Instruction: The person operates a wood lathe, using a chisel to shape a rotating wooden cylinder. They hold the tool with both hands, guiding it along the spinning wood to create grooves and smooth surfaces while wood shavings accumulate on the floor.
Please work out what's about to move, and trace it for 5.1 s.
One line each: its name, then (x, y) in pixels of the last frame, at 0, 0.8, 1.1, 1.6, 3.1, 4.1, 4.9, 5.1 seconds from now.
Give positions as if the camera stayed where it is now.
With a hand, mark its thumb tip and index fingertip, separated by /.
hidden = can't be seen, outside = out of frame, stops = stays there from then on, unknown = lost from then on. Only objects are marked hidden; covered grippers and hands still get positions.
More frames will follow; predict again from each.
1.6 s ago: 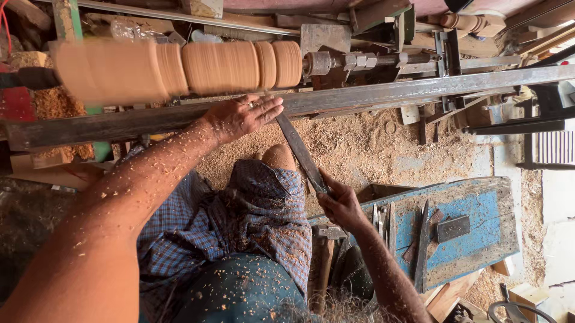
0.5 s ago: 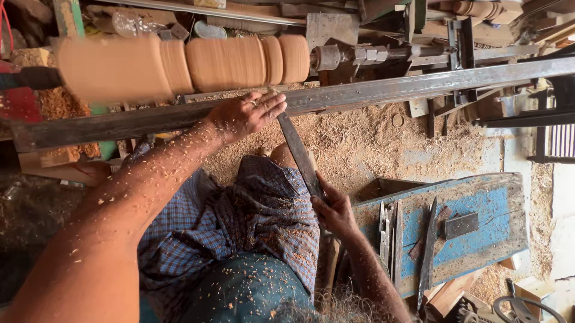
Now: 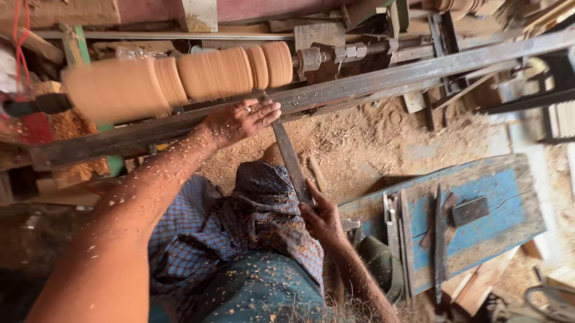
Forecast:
long flat steel chisel: (291, 161) (272, 159) (272, 160) (283, 158) (283, 156) (284, 156) (289, 148) (292, 148)
right hand: (300, 204)/(307, 179) (269, 202)/(280, 178) (269, 203)/(282, 177) (287, 203)/(296, 178) (286, 203)/(296, 177) (284, 200)/(299, 173) (306, 194)/(308, 169) (308, 193)/(311, 167)

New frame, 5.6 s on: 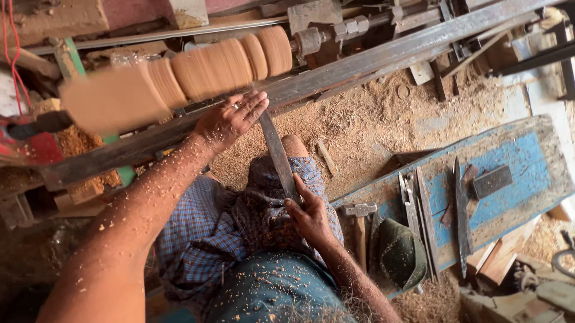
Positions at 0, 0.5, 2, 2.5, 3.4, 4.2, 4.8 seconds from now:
long flat steel chisel: (279, 155) (273, 155) (283, 156) (283, 154) (283, 153) (289, 147) (269, 157)
right hand: (286, 203)/(294, 176) (276, 200)/(286, 172) (291, 210)/(302, 173) (293, 205)/(303, 176) (290, 204)/(299, 172) (304, 198)/(311, 167) (276, 211)/(283, 185)

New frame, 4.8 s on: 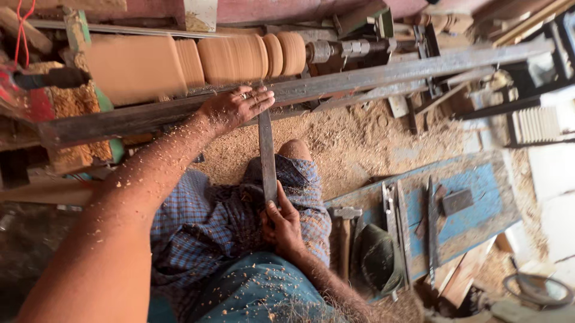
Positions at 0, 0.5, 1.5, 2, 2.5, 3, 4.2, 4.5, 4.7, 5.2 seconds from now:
long flat steel chisel: (268, 155) (280, 155) (259, 156) (253, 155) (259, 153) (263, 151) (274, 153) (272, 154) (266, 155) (258, 155)
left hand: (250, 106)/(273, 101) (248, 107)/(274, 99) (236, 111)/(262, 102) (229, 109)/(260, 98) (225, 106)/(260, 100) (230, 109)/(264, 97) (240, 106)/(268, 103) (246, 110)/(271, 101) (241, 107)/(268, 102) (234, 108)/(267, 100)
right hand: (269, 208)/(277, 184) (283, 204)/(294, 177) (254, 211)/(267, 187) (246, 208)/(261, 185) (262, 207)/(274, 182) (270, 206)/(279, 180) (281, 208)/(290, 182) (277, 206)/(286, 181) (262, 210)/(275, 185) (249, 207)/(265, 183)

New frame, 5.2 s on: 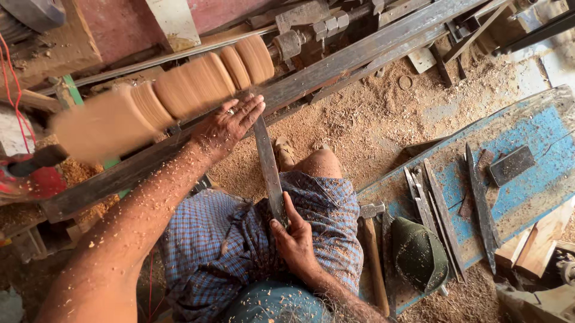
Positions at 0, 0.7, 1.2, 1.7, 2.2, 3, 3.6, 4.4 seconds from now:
long flat steel chisel: (269, 165) (278, 160) (296, 159) (302, 155) (302, 158) (285, 167) (281, 160) (279, 162)
left hand: (234, 122)/(263, 104) (244, 118)/(268, 105) (254, 124)/(277, 108) (236, 106)/(265, 99) (256, 121)/(280, 107) (239, 131)/(262, 118) (237, 126)/(258, 112) (237, 124)/(258, 109)
right hand: (272, 222)/(284, 193) (285, 217)/(296, 187) (316, 213)/(322, 183) (329, 206)/(330, 179) (324, 212)/(328, 184) (306, 221)/(311, 190) (307, 216)/(311, 186) (300, 217)/(303, 186)

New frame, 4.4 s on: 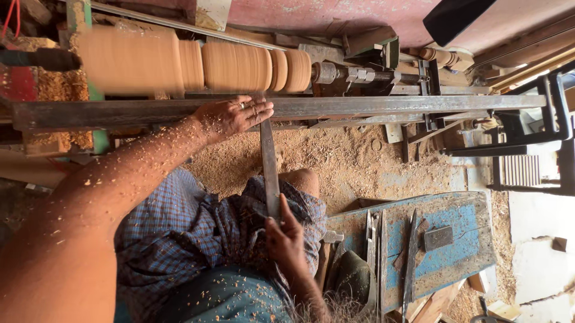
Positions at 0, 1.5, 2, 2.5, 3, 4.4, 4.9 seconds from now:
long flat steel chisel: (270, 165) (262, 166) (270, 166) (304, 156) (266, 165) (267, 162) (300, 152)
left hand: (244, 114)/(272, 111) (247, 111)/(274, 107) (248, 113)/(277, 110) (250, 117)/(278, 109) (246, 111)/(274, 105) (251, 112)/(273, 103) (262, 110)/(278, 105)
right hand: (269, 223)/(280, 196) (251, 221)/(269, 195) (264, 226)/(279, 198) (328, 203)/(325, 178) (259, 221)/(275, 194) (260, 216)/(275, 189) (323, 199)/(319, 173)

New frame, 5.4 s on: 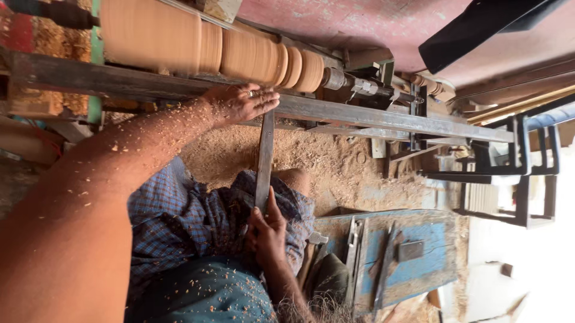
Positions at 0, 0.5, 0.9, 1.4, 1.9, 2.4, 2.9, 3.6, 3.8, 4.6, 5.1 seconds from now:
long flat steel chisel: (265, 157) (260, 159) (272, 162) (284, 157) (270, 160) (272, 155) (263, 155) (254, 154) (253, 151) (273, 158) (253, 159)
left hand: (254, 104)/(279, 103) (249, 102)/(278, 103) (247, 107)/(278, 105) (247, 107)/(263, 104) (246, 106)/(266, 101) (241, 104)/(262, 97) (237, 100)/(259, 93) (230, 77)/(226, 28) (227, 77)/(237, 24) (241, 115)/(265, 115) (246, 111)/(267, 111)
right hand: (255, 210)/(270, 186) (245, 212)/(262, 190) (268, 217)/(279, 191) (301, 204)/(300, 179) (274, 212)/(280, 189) (283, 210)/(285, 186) (268, 212)/(274, 188) (247, 214)/(259, 188) (246, 213)/(258, 187) (286, 202)/(285, 183) (246, 212)/(256, 189)

